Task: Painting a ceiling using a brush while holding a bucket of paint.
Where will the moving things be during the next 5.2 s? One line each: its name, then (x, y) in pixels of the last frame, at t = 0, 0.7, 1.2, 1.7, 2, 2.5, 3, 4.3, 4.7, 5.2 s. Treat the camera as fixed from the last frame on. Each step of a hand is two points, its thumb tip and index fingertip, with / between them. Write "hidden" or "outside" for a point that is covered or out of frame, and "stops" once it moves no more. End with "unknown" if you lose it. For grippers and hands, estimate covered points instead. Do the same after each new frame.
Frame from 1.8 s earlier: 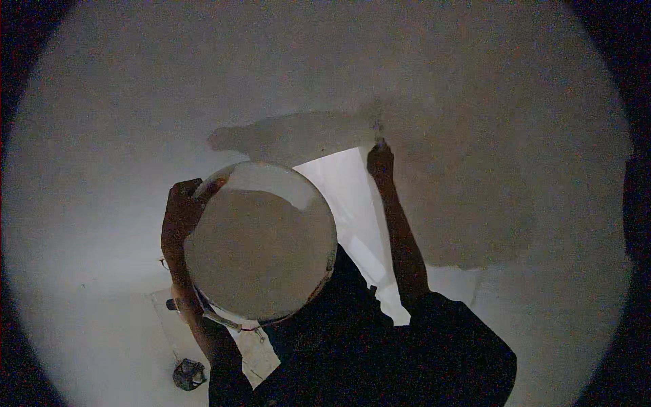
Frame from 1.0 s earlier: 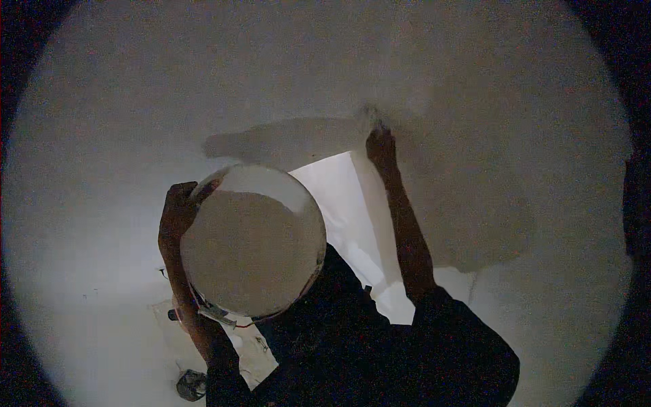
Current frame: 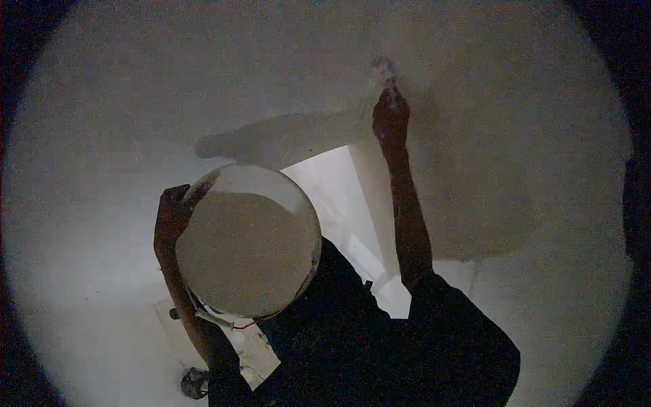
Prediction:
paint-covered flat brush: (388, 80) (377, 82) (377, 60) (369, 107) (374, 73) (323, 121) (332, 170) (344, 176) (284, 231) (265, 237)
left hand: (204, 184)/(197, 202) (200, 189)/(189, 203) (197, 191)/(188, 207) (206, 180)/(197, 197) (200, 187)/(194, 202) (201, 182)/(191, 201) (202, 177)/(190, 194) (204, 184)/(191, 197) (212, 179)/(200, 189) (220, 189)/(204, 191)
right hand: (381, 96)/(386, 86) (370, 97)/(372, 91) (367, 91)/(377, 68) (366, 117)/(367, 114) (378, 96)/(369, 95) (335, 135)/(332, 142) (321, 173)/(321, 176) (349, 209)/(345, 192) (304, 234)/(302, 220) (262, 242)/(261, 223)

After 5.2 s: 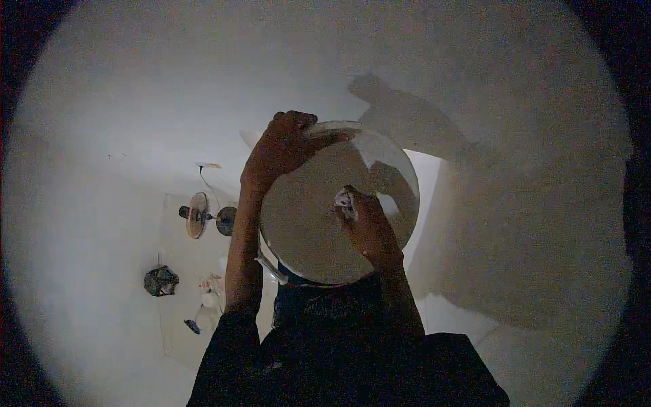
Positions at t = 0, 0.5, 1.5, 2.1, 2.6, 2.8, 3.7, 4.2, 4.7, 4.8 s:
paint-covered flat brush: (346, 203) (353, 198) (380, 186) (410, 145) (425, 120) (443, 124) (406, 171) (394, 178) (370, 112) (368, 107)
left hand: (337, 139)/(313, 130) (340, 146)/(316, 130) (319, 136)/(326, 128) (334, 141)/(309, 132) (335, 143)/(308, 134) (335, 141)/(312, 132) (301, 128)/(332, 105) (299, 131)/(326, 102) (295, 128)/(312, 95) (294, 128)/(312, 94)
right hand: (341, 207)/(349, 189) (348, 200)/(357, 190) (386, 182)/(396, 175) (436, 130)/(436, 122) (454, 104)/(458, 94) (470, 110)/(474, 97) (403, 147)/(414, 143) (385, 148)/(407, 146) (360, 76)/(379, 80) (361, 67)/(378, 72)

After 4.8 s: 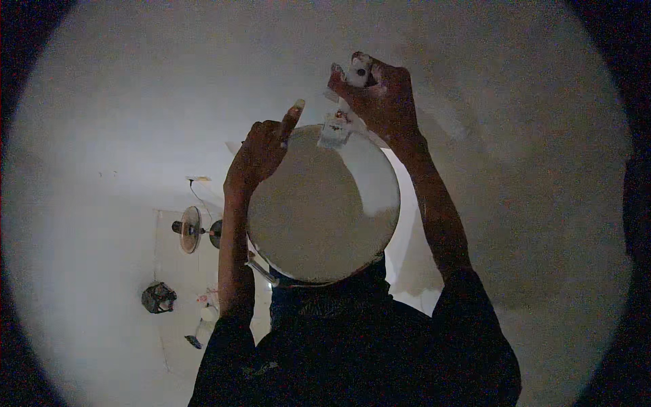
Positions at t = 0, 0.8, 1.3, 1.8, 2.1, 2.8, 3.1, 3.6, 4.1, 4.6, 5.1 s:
white paint bucket: (323, 203) (321, 203) (322, 192) (312, 186) (310, 188) (319, 176) stops
paint-covered flat brush: (342, 110) (392, 129) (375, 118) (383, 120) (383, 128) (372, 107) (408, 57) outside hidden outside outside
left hand: (278, 136)/(292, 102) (282, 135)/(293, 104) (281, 133)/(298, 113) (274, 119)/(266, 141) (266, 127)/(259, 146) (245, 157)/(248, 128) (248, 159)/(249, 128) (252, 154)/(254, 121) (255, 150)/(262, 117) (255, 148)/(264, 118) (260, 149)/(267, 117)
right hand: (332, 74)/(349, 77) (435, 127)/(423, 116) (403, 142)/(387, 133) (397, 138)/(386, 134) (397, 139)/(384, 138) (387, 120)/(376, 116) (424, 85)/(421, 75) outside outside outside outside

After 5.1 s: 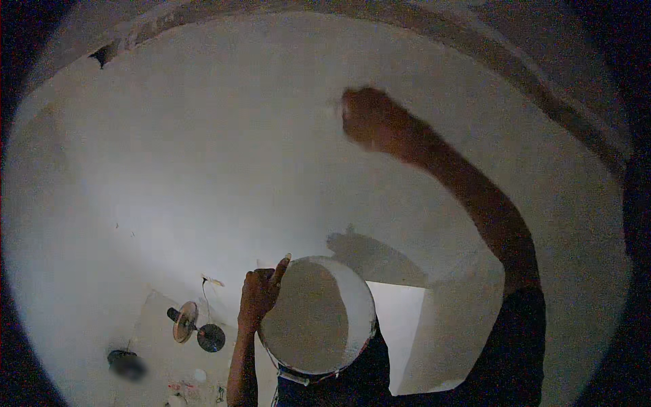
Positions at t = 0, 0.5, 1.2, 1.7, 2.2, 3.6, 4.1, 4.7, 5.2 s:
paint-covered flat brush: (341, 107) (333, 133) (325, 43) (354, 53) (355, 57) (339, 151) (328, 155) (309, 116) (316, 144)
right hand: (355, 112)/(357, 107) (353, 130)/(353, 122) (335, 62)/(336, 54) (359, 79)/(361, 66) (359, 80)/(358, 66) (357, 149)/(354, 141) (345, 168)/(340, 154) (321, 147)/(321, 140) (328, 174)/(325, 160)

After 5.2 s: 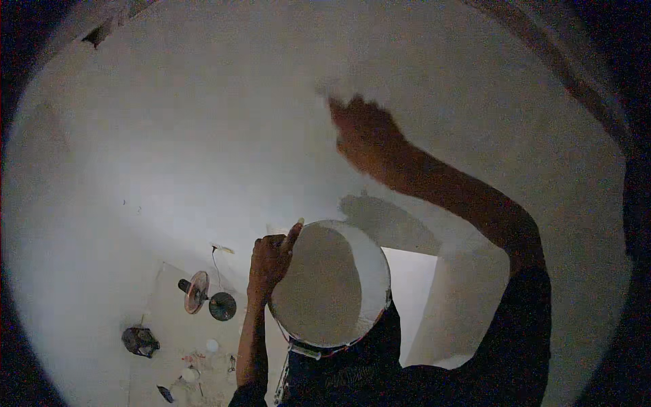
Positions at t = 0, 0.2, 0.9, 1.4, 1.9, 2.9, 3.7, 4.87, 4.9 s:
paint-covered flat brush: (332, 96) (343, 90) (362, 275) (361, 275) (351, 273) (369, 253) (382, 235) (400, 202) (402, 200)
right hand: (346, 129)/(343, 114) (345, 127)/(339, 106) (371, 281)/(371, 281) (363, 277)/(371, 271) (362, 264)/(369, 260) (398, 230)/(393, 234) (410, 218)/(405, 218) (415, 199)/(419, 190) (419, 197)/(423, 188)

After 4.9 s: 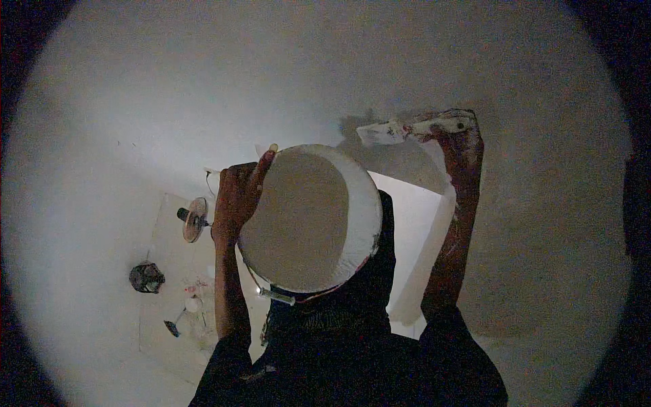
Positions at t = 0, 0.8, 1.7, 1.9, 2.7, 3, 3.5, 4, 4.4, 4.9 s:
paint-covered flat brush: (408, 130) outside outside outside hidden outside outside (365, 16) (345, 3) outside
left hand: (254, 176)/(271, 148) (265, 168)/(276, 147) (259, 172)/(274, 147) (261, 177)/(275, 151) (266, 170)/(274, 152) (261, 177)/(277, 149) (260, 170)/(274, 151) (261, 177)/(270, 153) (261, 177)/(276, 152) (263, 172)/(271, 156)
right hand: (430, 128)/(436, 118) outside outside (377, 9)/outside outside outside outside (385, 40)/(362, 18) (342, 48)/(323, 28) (358, 45)/(344, 35)

